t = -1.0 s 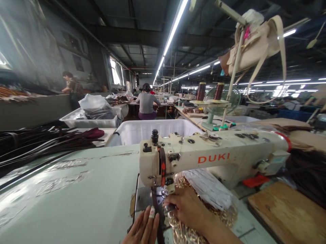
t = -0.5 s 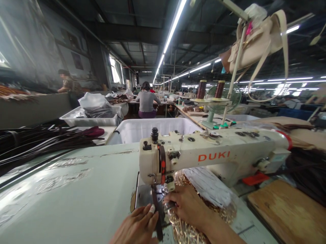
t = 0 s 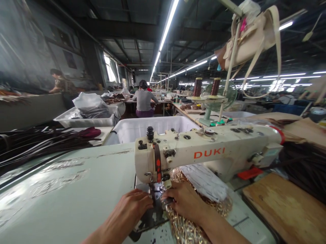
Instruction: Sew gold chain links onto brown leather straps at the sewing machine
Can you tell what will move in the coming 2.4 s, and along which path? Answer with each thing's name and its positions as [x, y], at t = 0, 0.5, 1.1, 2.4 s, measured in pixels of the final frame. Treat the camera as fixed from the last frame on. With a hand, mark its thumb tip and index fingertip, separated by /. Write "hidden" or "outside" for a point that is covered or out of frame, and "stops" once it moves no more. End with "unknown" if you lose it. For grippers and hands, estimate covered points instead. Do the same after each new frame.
brown leather strap: [143, 219] [132, 223] [132, 228] [149, 228]

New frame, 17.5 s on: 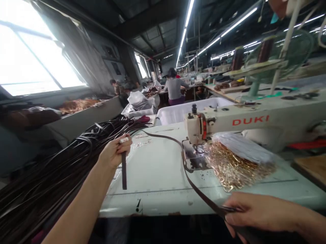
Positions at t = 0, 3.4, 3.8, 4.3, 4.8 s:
brown leather strap: [179, 144] [153, 144] [150, 147] [151, 146] [151, 139]
gold metal clasp: hidden [205, 169] [205, 178] [205, 183] [205, 169]
left hand: [127, 136]/[127, 136] [202, 175]/[204, 170] [201, 181]/[207, 177] [202, 179]/[205, 185] [202, 168]/[204, 173]
right hand: [230, 221]/[238, 237] [213, 174]/[207, 171] [210, 178]/[218, 190] [206, 179]/[211, 184] [205, 172]/[209, 177]

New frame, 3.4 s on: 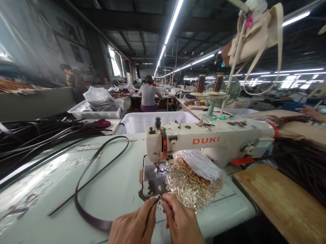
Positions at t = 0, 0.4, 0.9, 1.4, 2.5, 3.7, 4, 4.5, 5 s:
brown leather strap: [87, 169] [78, 176] [82, 174] [83, 162] [98, 149] [114, 132] [118, 131] [117, 132] [116, 133]
gold metal clasp: [159, 199] [156, 215] [156, 222] [158, 200] hidden hidden hidden [158, 176] [158, 176]
left hand: [153, 210]/[158, 201] [150, 221]/[158, 212] [153, 216]/[156, 223] [154, 199]/[156, 205] [154, 182]/[153, 183] [152, 174]/[157, 171] [155, 170]/[158, 169] [156, 165]/[160, 170] [155, 170]/[157, 174]
right hand: [166, 207]/[161, 202] [161, 216]/[168, 231] [156, 217]/[162, 221] [158, 205]/[162, 211] [162, 185]/[162, 187] [165, 182]/[162, 179] [164, 176]/[161, 176] [170, 175]/[168, 176] [169, 171]/[166, 173]

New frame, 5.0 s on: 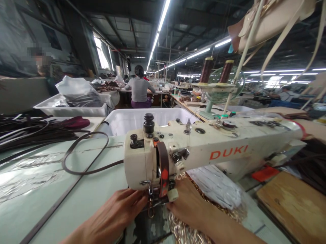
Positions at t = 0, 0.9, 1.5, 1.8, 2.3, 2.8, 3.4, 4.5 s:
brown leather strap: [76, 141] [56, 140] [37, 158] [44, 155] [42, 159] [44, 160] [54, 163] [48, 165]
gold metal clasp: [151, 209] [155, 202] [158, 197] [157, 195] hidden hidden hidden hidden
left hand: [145, 205]/[150, 205] [142, 194]/[141, 204] [140, 201]/[146, 199] [143, 200]/[146, 195] [141, 194]/[144, 191] [142, 193]/[145, 190] [144, 202]/[145, 197] [140, 206]/[147, 206]
right hand: [168, 196]/[164, 198] [149, 225]/[147, 223] [173, 196]/[168, 193] unknown

